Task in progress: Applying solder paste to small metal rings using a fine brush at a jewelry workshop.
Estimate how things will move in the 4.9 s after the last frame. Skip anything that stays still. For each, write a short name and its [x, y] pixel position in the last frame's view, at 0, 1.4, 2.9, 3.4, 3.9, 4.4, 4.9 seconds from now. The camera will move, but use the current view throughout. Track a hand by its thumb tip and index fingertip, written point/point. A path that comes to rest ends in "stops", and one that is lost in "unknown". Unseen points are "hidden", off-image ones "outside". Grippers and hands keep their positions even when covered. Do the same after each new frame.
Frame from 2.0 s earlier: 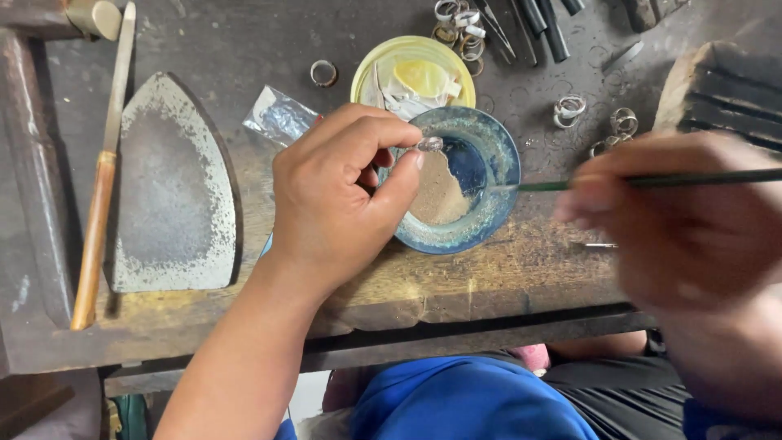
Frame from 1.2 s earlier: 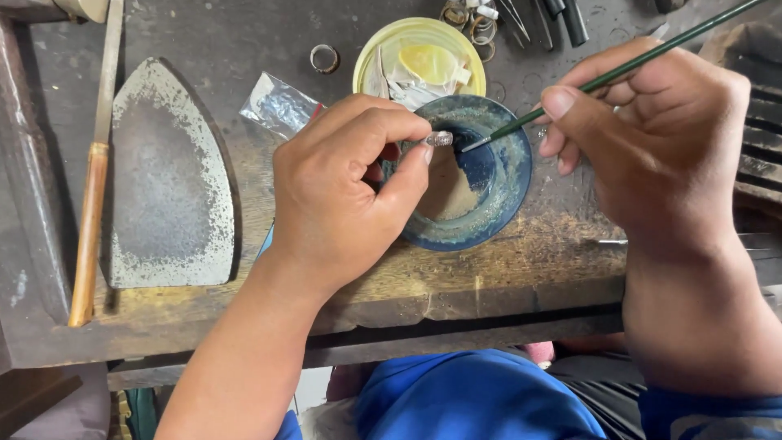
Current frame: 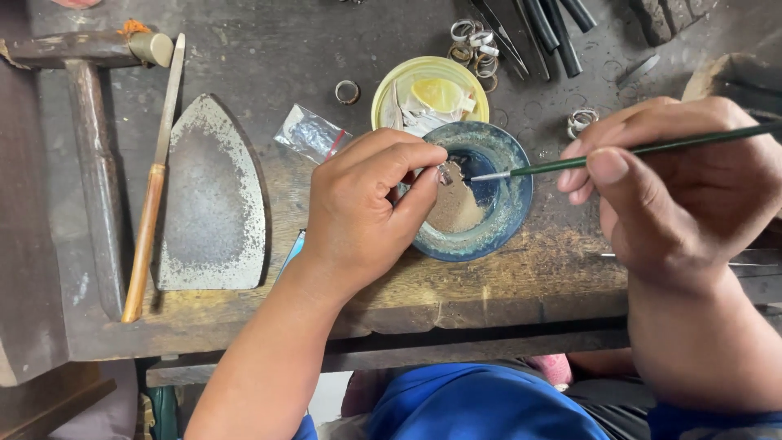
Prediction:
fine green-handled brush: [635, 150] [620, 131] [621, 174] [619, 182] [613, 127] [592, 120] [616, 140]
right hand: [595, 154]/[590, 161] [565, 135]/[564, 144] [565, 173]/[579, 169] [560, 172]/[564, 187] [555, 137]/[561, 139] [543, 126]/[548, 139] [578, 140]/[583, 140]

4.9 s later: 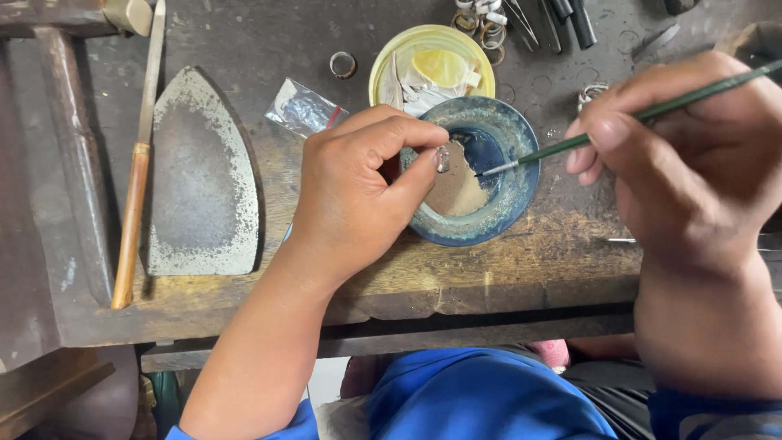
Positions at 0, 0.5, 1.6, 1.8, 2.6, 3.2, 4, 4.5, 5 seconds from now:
fine green-handled brush: [635, 117] [636, 164] [633, 176] [633, 174] [646, 129] [614, 90] [608, 92] [644, 133] [638, 143]
right hand: [593, 117]/[598, 118] [574, 155]/[582, 162] [572, 164]/[568, 170] [576, 165]/[591, 153] [605, 132]/[610, 142] [565, 90]/[572, 102] [560, 97]/[567, 103] [610, 137]/[611, 130] [586, 142]/[589, 139]

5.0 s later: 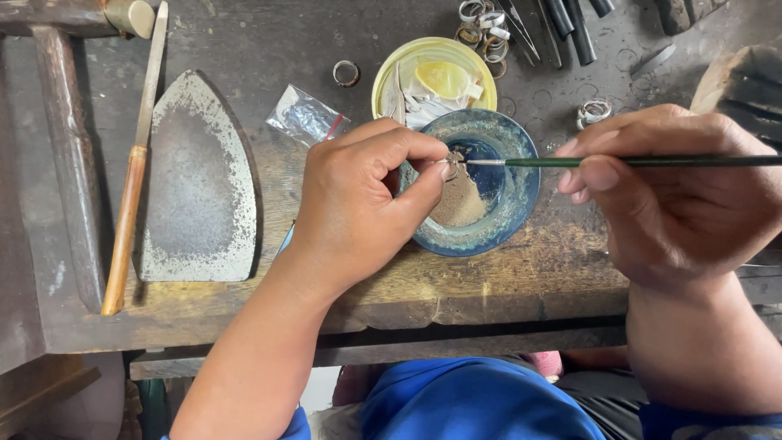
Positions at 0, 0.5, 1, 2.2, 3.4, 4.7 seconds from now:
fine green-handled brush: [639, 161] [636, 166] [641, 172] [620, 114] [633, 176] [632, 177]
left hand: [439, 163]/[444, 168] [439, 163]/[444, 166] [438, 162]/[447, 161] [438, 159]/[448, 149] [434, 167]/[452, 149] [436, 168]/[454, 152]
right hand: [588, 158]/[590, 155] [585, 165]/[600, 148] [590, 169]/[601, 158] [561, 122]/[559, 137] [587, 177]/[594, 158] [587, 180]/[595, 164]

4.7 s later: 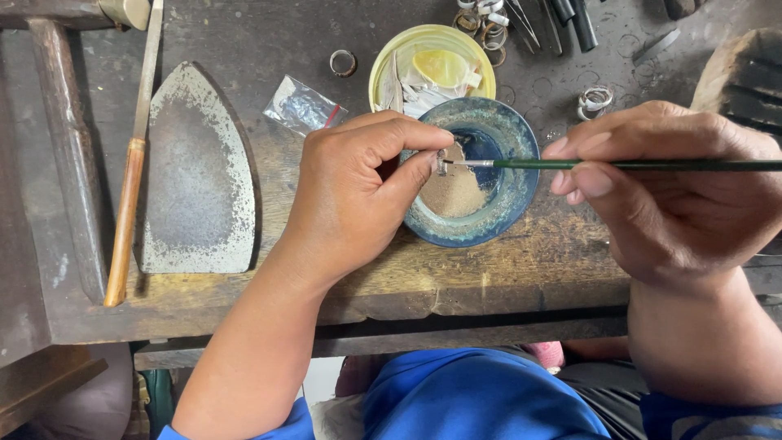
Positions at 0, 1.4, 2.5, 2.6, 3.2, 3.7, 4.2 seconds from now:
small silver ring: [441, 163] [437, 148] [423, 134] [423, 134] [424, 136] [429, 139] [435, 143]
fine green-handled brush: [629, 164] hidden [582, 77] [581, 77] [591, 74] [630, 107] [623, 132]
left hand: [433, 158]/[450, 141] [430, 149]/[433, 142] [411, 138]/[417, 130] [411, 138]/[416, 131] [415, 142]/[420, 133] [422, 147]/[423, 138] [429, 150]/[427, 141]
right hand: [584, 167]/[592, 151] [756, 217]/[742, 211] [522, 89]/[530, 93] [519, 89]/[528, 94] [528, 87]/[536, 94] [594, 103]/[591, 106] [562, 131]/[569, 124]

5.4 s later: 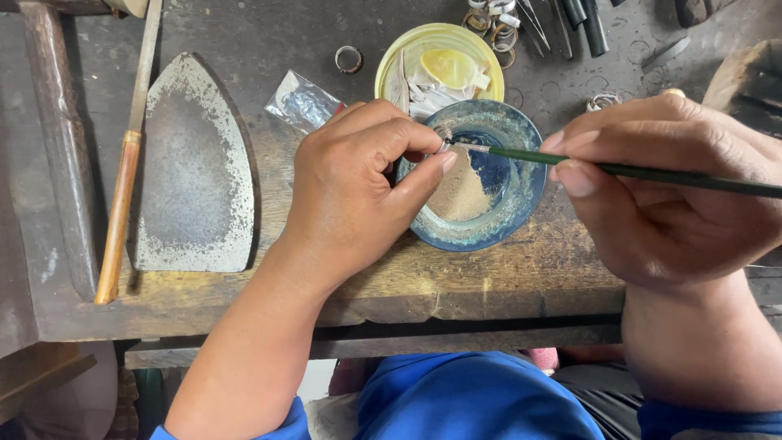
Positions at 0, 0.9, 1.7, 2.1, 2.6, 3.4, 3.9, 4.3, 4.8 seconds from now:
small silver ring: [444, 141] [445, 140] [438, 133] [442, 137] [443, 141] [448, 141] [451, 142] [433, 137] [423, 133]
fine green-handled brush: [629, 171] [635, 170] [611, 93] [636, 127] [633, 153] [634, 163] [654, 142] [641, 95] [596, 109]
left hand: [449, 149]/[436, 154] [446, 147]/[437, 149] [430, 137]/[430, 131] [433, 142]/[433, 141] [438, 147]/[436, 149] [438, 150]/[439, 143] [436, 152]/[441, 144] [429, 151]/[429, 149] [417, 139]/[422, 148]
right hand: [572, 149]/[581, 139] [576, 146]/[588, 138] [565, 89]/[566, 103] [612, 123]/[607, 125] [581, 146]/[597, 131] [581, 149]/[590, 140] [637, 138]/[634, 128] [565, 109]/[578, 124] [533, 147]/[543, 158]

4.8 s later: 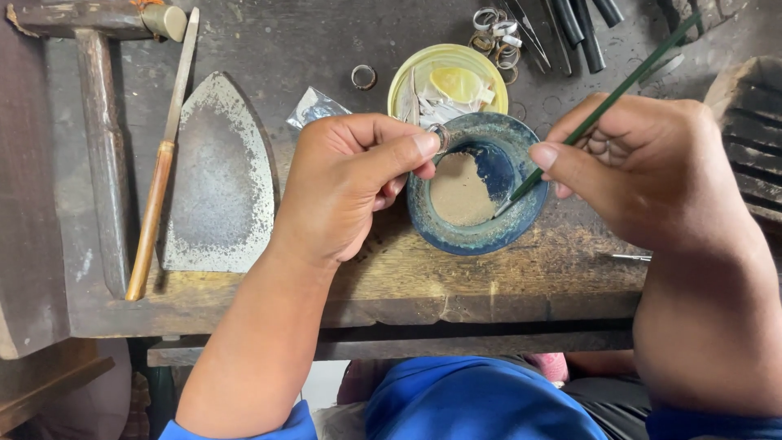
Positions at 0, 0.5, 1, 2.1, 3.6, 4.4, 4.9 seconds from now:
small silver ring: [436, 138] [438, 141] [441, 143] [443, 135] [453, 136] [448, 137] [446, 138]
fine green-handled brush: [595, 116] [603, 106] [611, 96] [605, 87] [627, 149] [615, 90] [623, 96]
left hand: [431, 144]/[435, 152] [432, 145]/[433, 163] [437, 147]/[441, 157] [439, 143]/[441, 157] [452, 150]/[452, 142] [444, 148]/[445, 154] [445, 149]/[445, 161]
right hand: [537, 152]/[547, 162] [577, 186]/[585, 225] [608, 72]/[610, 87] [571, 90]/[574, 96] [573, 145]/[592, 130] [571, 95]/[568, 107] [583, 95]/[585, 106]

